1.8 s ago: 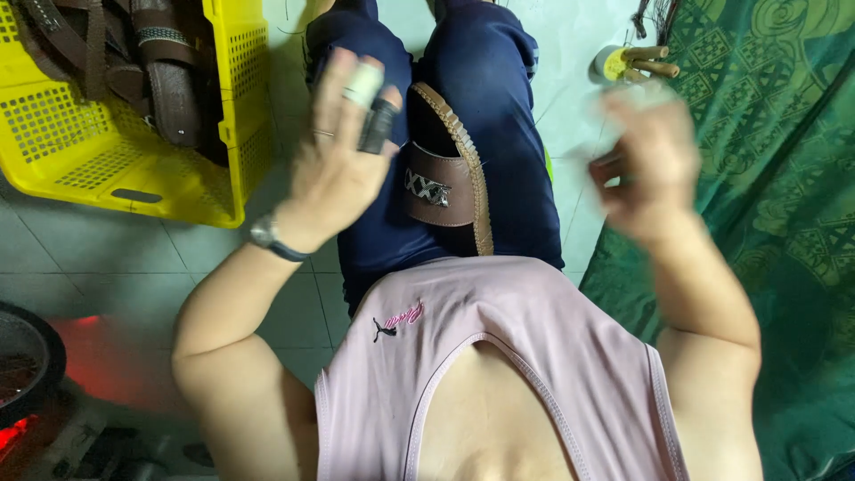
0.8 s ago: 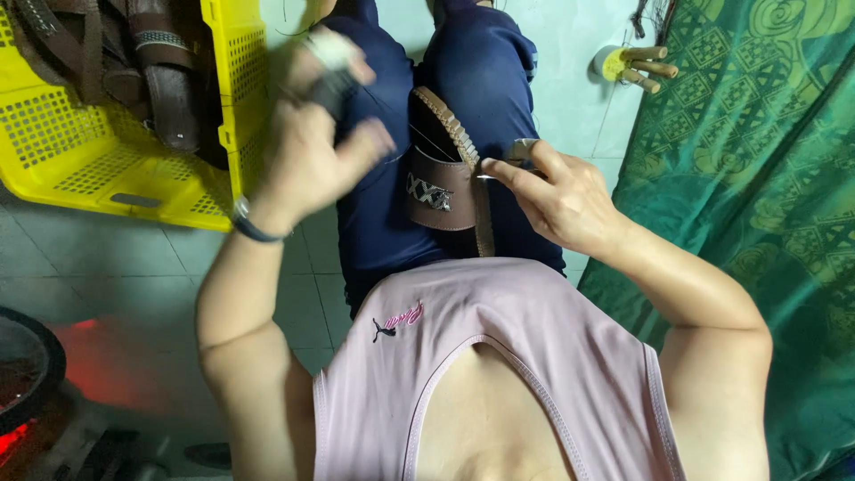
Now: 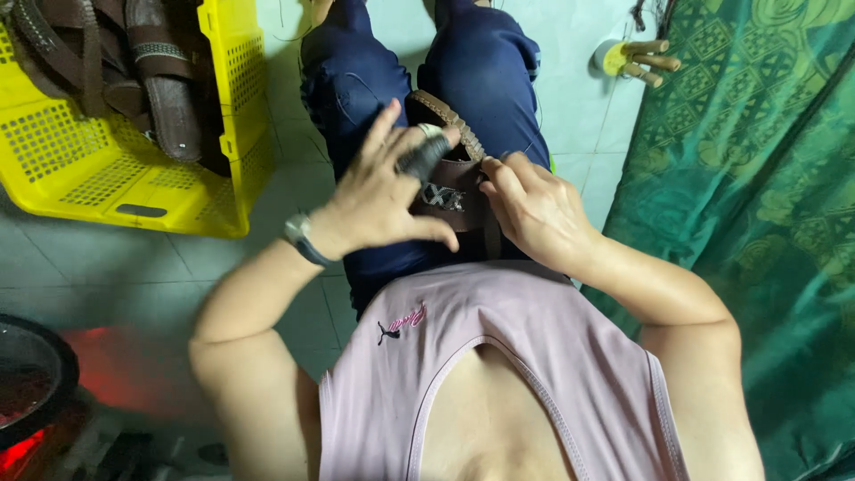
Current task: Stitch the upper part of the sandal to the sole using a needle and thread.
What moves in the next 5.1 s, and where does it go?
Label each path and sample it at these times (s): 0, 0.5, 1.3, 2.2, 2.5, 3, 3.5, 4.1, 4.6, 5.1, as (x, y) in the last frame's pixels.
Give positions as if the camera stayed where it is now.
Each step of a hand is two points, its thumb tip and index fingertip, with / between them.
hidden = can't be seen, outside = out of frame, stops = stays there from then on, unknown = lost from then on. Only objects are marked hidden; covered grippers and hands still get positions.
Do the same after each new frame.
wooden-handled stitching awl needle: (504, 177) (492, 181) (506, 182) (486, 179) (490, 183) (497, 189) (792, 146) (523, 197) (515, 161) (517, 162)
thin dark thread: (436, 138) (525, 155) hidden hidden (514, 178) hidden hidden hidden hidden hidden
left hand: (460, 245)/(450, 150) (462, 169)/(471, 168) (444, 150)/(438, 138) (448, 159)/(430, 153) (435, 146)/(452, 144) (431, 153)/(444, 154) (262, 127)/(263, 88) (452, 156)/(459, 177) (319, 109)/(314, 90) (479, 243)/(460, 145)
right hand: (487, 185)/(487, 166) (486, 189)/(488, 167) (528, 190)/(499, 168) (494, 190)/(487, 171) (593, 200)/(550, 174) (502, 186)/(503, 183) (708, 123)/(692, 110) (507, 183)/(488, 176) (530, 166)/(507, 146) (528, 167)/(500, 157)

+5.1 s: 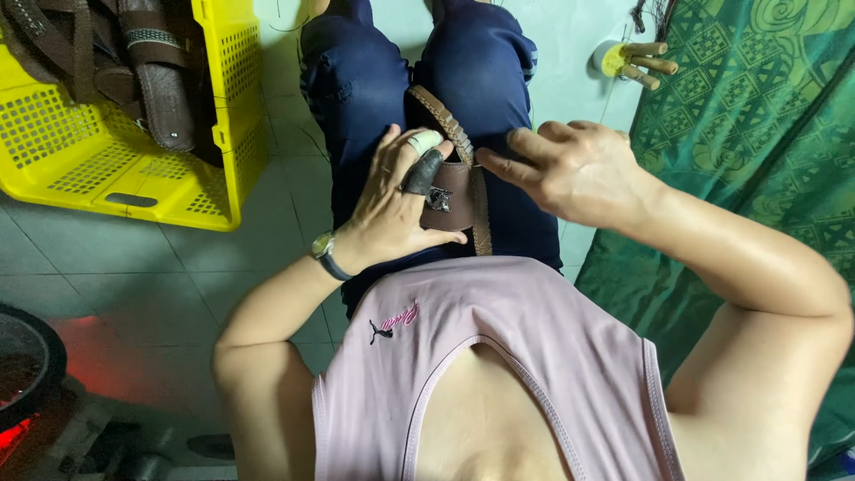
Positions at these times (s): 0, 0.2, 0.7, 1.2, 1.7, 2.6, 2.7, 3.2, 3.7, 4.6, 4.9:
brown sandal with metal ornament: (456, 178) (454, 173) (447, 177) (437, 165) (437, 165) (445, 173) stops
wooden-handled stitching awl needle: (505, 163) (549, 153) (513, 158) (481, 162) (477, 162) (493, 175) (495, 177) (504, 184) (739, 42) (518, 161) (486, 163)
thin dark thread: hidden hidden hidden (434, 150) (457, 152) (502, 156) (499, 159) hidden hidden hidden (379, 158)
left hand: (468, 243)/(448, 144) (486, 231)/(449, 142) (474, 234)/(449, 139) (403, 151)/(378, 155) (436, 164)/(436, 167) (418, 145)/(423, 141) (401, 144)/(412, 150) (415, 138)/(433, 139) (277, 106)/(280, 89) (426, 51)/(434, 87) (354, 125)/(337, 84)
right hand: (516, 168)/(488, 158) (506, 167)/(480, 157) (486, 172)/(471, 159) (490, 172)/(498, 165) (484, 170)/(484, 163) (596, 169)/(533, 145) (568, 190)/(500, 178) (493, 189)/(490, 186) (730, 57)/(737, 26) (489, 162)/(474, 163) (506, 163)/(477, 146)

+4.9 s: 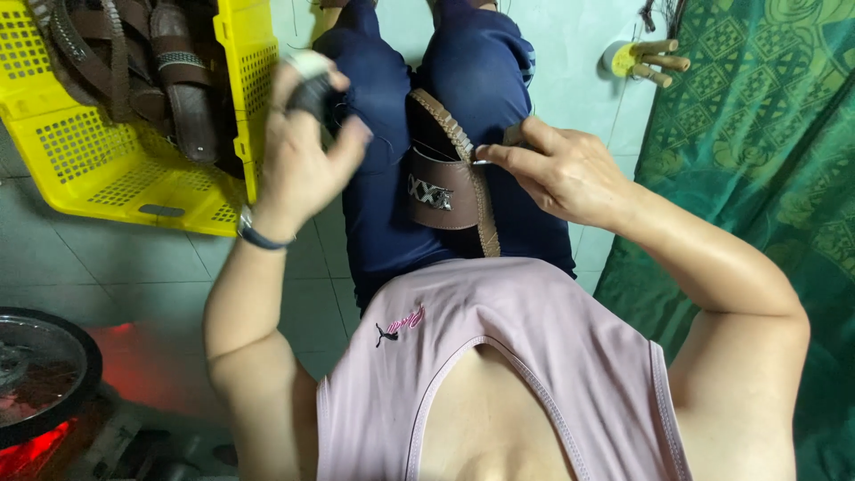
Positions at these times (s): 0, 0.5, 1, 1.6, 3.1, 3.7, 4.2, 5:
wooden-handled stitching awl needle: (492, 162) (551, 165) (482, 168) (484, 170) (524, 180) (502, 175) (751, 127) (516, 172)
thin dark thread: (390, 160) (348, 123) (454, 155) (454, 158) hidden hidden hidden (435, 128)
left hand: (365, 128)/(349, 89) (488, 219)/(458, 159) (438, 175)/(416, 156) (449, 161)/(446, 156) (413, 150)/(431, 149) (427, 155)/(441, 155) (329, 150)/(323, 110) (390, 77)/(403, 98)
right hand: (511, 161)/(483, 145) (518, 173)/(479, 152) (484, 179)/(485, 161) (478, 181)/(484, 157) (500, 186)/(502, 147) (501, 173)/(498, 165) (699, 121)/(705, 80) (493, 160)/(475, 159)

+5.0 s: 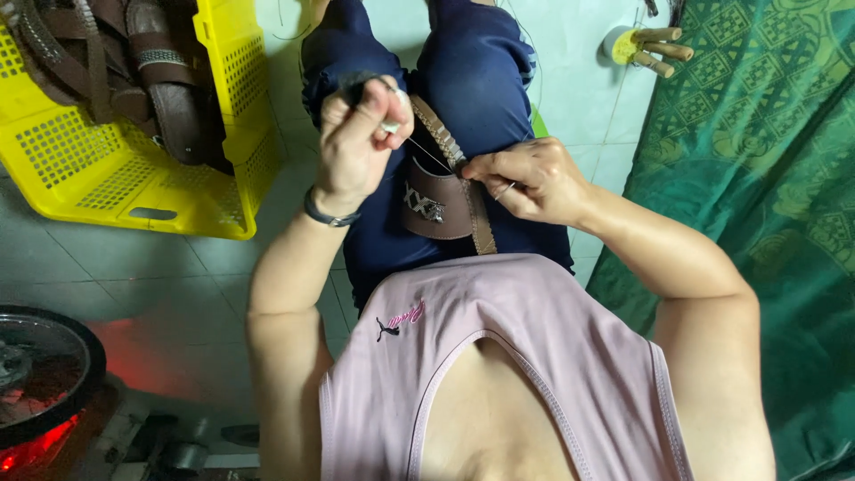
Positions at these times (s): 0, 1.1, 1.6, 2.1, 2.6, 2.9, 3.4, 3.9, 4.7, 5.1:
wooden-handled stitching awl needle: (509, 187) (541, 150) (480, 164) (475, 167) (475, 169) (481, 174) (492, 181) (812, 3) (485, 192) (500, 169)
thin dark thread: (425, 144) hidden hidden hidden (447, 174) (481, 171) hidden hidden (432, 155) (404, 162)
left hand: (376, 97)/(390, 118) (491, 234)/(446, 140) (442, 222)/(428, 152) (425, 172)/(431, 168) (439, 186)/(436, 162) (404, 175)/(444, 154) (384, 178)/(434, 152) (262, 152)/(278, 124) (426, 94)/(438, 117) (454, 175)/(461, 145)
right hand: (486, 174)/(467, 173) (508, 167)/(455, 146) (478, 173)/(477, 149) (477, 173)/(473, 157) (499, 178)/(473, 163) (601, 158)/(537, 139) (500, 180)/(491, 173) outside (471, 160)/(451, 146) (472, 167)/(460, 140)

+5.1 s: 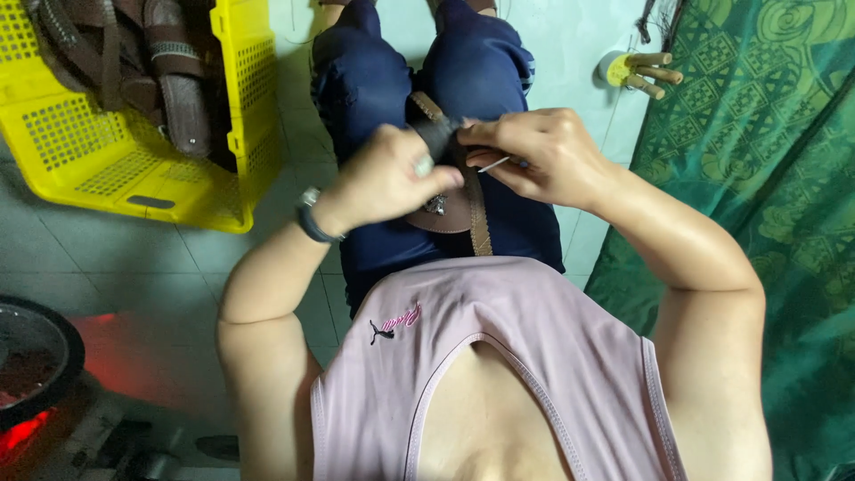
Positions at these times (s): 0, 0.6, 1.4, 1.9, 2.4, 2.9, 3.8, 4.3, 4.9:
brown sandal with metal ornament: (454, 194) (454, 194) (443, 166) (443, 182) stops
wooden-handled stitching awl needle: (500, 162) (479, 152) (474, 152) (471, 153) (470, 157) (483, 158) (511, 159) (483, 179) (499, 167)
thin dark thread: (410, 155) (379, 164) hidden hidden hidden hidden hidden hidden hidden
left hand: (456, 168)/(463, 140) (351, 190)/(324, 186) (468, 187)/(442, 143) (446, 157)/(418, 155) (428, 165)/(428, 154) (444, 176)/(437, 137) (413, 187)/(402, 175) (434, 184)/(432, 157) (397, 163)/(367, 114)
right hand: (473, 160)/(463, 133) (501, 155)/(469, 147) (494, 143)/(435, 136) (476, 161)/(488, 152) (476, 165)/(467, 152) (495, 163)/(461, 149) (478, 178)/(477, 169) (468, 194)/(470, 185) (567, 115)/(553, 86)

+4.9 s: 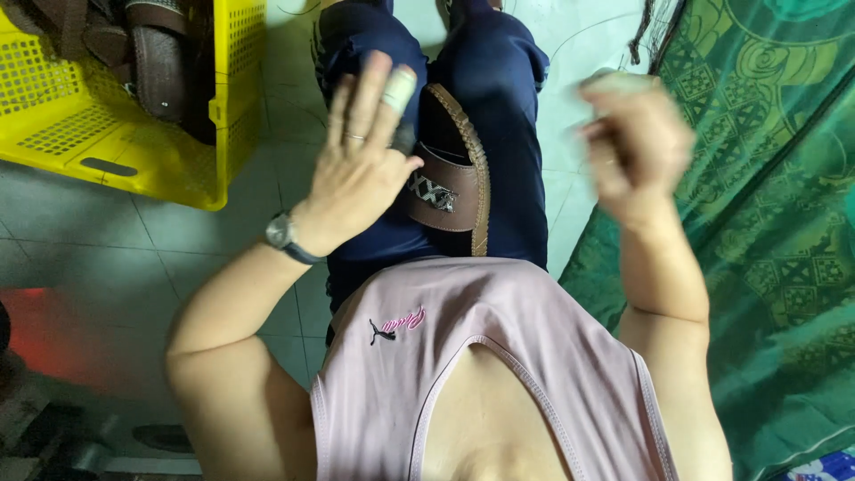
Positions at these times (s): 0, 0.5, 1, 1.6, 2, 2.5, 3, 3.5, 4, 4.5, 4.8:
brown sandal with metal ornament: (450, 175) (450, 175) (450, 175) (450, 175) (459, 168) (466, 162) (477, 174) (485, 190) (468, 168) (465, 163) (463, 160)
wooden-handled stitching awl needle: (520, 170) (532, 162) (557, 154) (503, 145) (497, 147) (505, 171) (513, 200) (529, 203) (526, 170) (504, 154) hidden
left hand: (412, 154)/(392, 100) (490, 121)/(492, 146) (487, 167)/(495, 141) (374, 162)/(355, 120) (473, 186)/(460, 137) (487, 179)/(475, 131) (498, 229)/(489, 177) (506, 215)/(506, 155) (485, 189)/(475, 122) (482, 182)/(471, 116) (485, 179)/(466, 112)
right hand: (601, 128)/(592, 98) (511, 156)/(497, 158) (515, 151)/(507, 139) (524, 148)/(494, 133) (521, 144)/(490, 141) (523, 142)/(474, 122) (524, 203)/(504, 182) (546, 209)/(520, 187) (546, 177)/(523, 161) (536, 161)/(498, 145) (528, 155)/(493, 143)

